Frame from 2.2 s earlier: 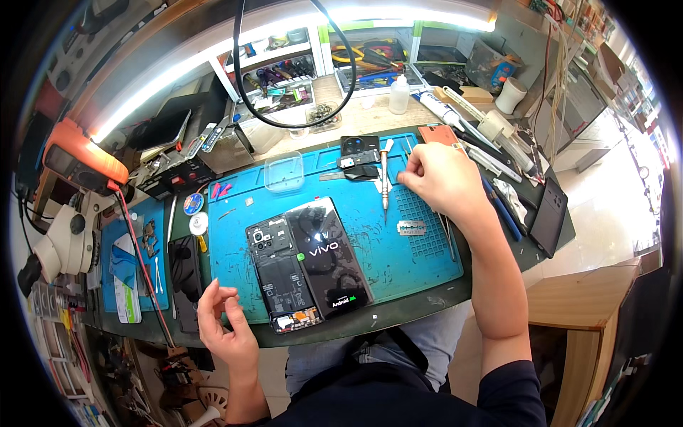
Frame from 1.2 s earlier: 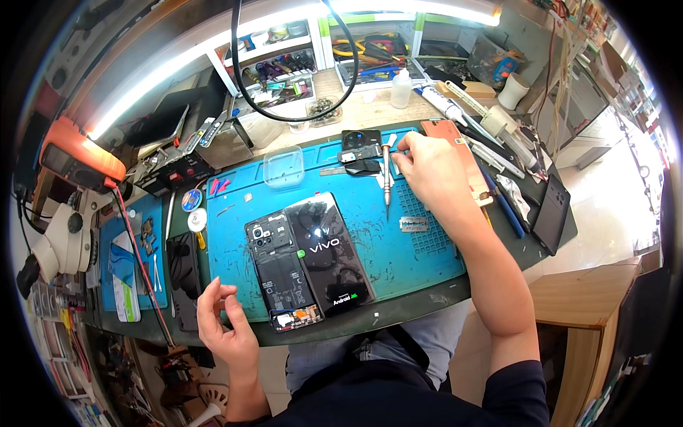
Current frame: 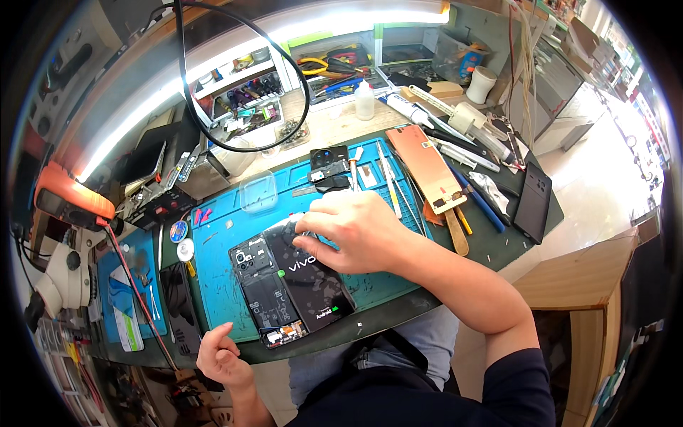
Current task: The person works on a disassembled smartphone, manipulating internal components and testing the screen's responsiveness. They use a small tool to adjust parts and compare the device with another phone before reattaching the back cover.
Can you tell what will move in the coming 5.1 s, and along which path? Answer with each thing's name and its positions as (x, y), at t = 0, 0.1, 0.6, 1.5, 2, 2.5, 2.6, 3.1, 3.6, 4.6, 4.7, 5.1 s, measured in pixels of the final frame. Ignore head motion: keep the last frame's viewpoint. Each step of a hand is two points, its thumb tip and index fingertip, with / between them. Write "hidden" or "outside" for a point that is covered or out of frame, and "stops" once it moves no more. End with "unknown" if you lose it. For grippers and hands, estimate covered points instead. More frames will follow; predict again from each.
left hand: (215, 351)/(225, 324) (216, 345)/(223, 320) (215, 326)/(220, 313) (212, 327)/(218, 313) (211, 326)/(217, 313) (210, 327)/(216, 312) (209, 326)/(215, 312) (212, 327)/(216, 315) (220, 327)/(222, 315) (217, 326)/(214, 311) (217, 325)/(213, 310) (216, 324)/(202, 306)
right hand: (298, 242)/(314, 233) (297, 242)/(315, 234) (298, 240)/(313, 233) (300, 241)/(313, 233) (300, 243)/(312, 234) (308, 212)/(294, 195) (309, 212)/(288, 180) (303, 220)/(288, 187) (311, 206)/(301, 186) (311, 213)/(300, 205) stops

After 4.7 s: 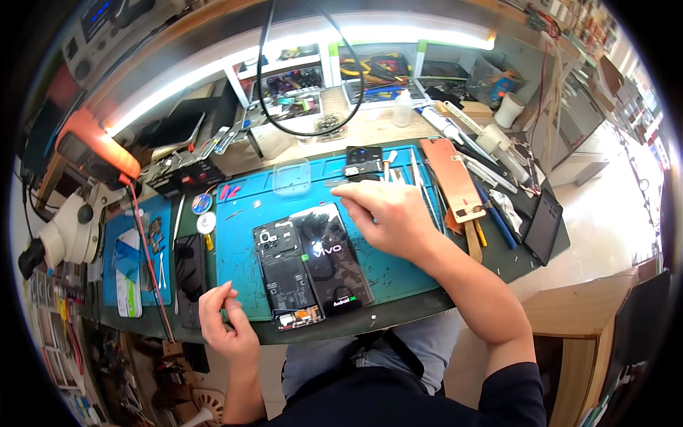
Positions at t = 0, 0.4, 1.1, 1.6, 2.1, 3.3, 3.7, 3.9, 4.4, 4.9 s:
left hand: (228, 301)/(227, 285) (226, 300)/(216, 279) (224, 300)/(212, 278) unknown
right hand: (346, 204)/(337, 194) (345, 204)/(339, 196) (345, 206)/(339, 196) (346, 207)/(340, 197) (345, 208)/(339, 197) (393, 167)/(382, 152) (395, 161)/(386, 148) (392, 159)/(387, 147) unknown

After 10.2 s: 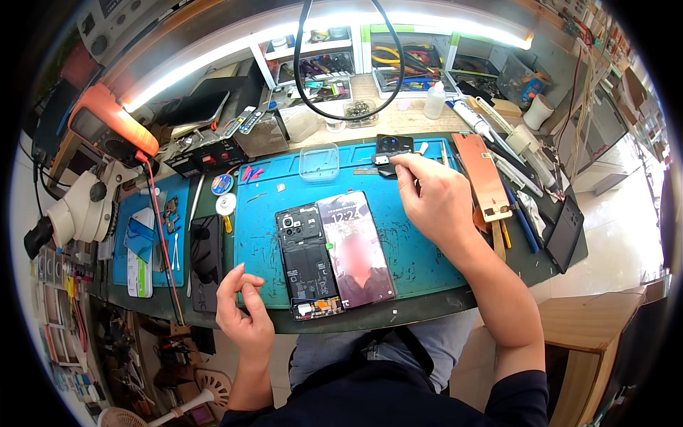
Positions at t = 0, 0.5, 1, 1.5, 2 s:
right hand: (400, 167)/(396, 159) (389, 183)/(384, 164) (388, 305)/(370, 255) (392, 324)/(369, 268) (396, 322)/(370, 260)

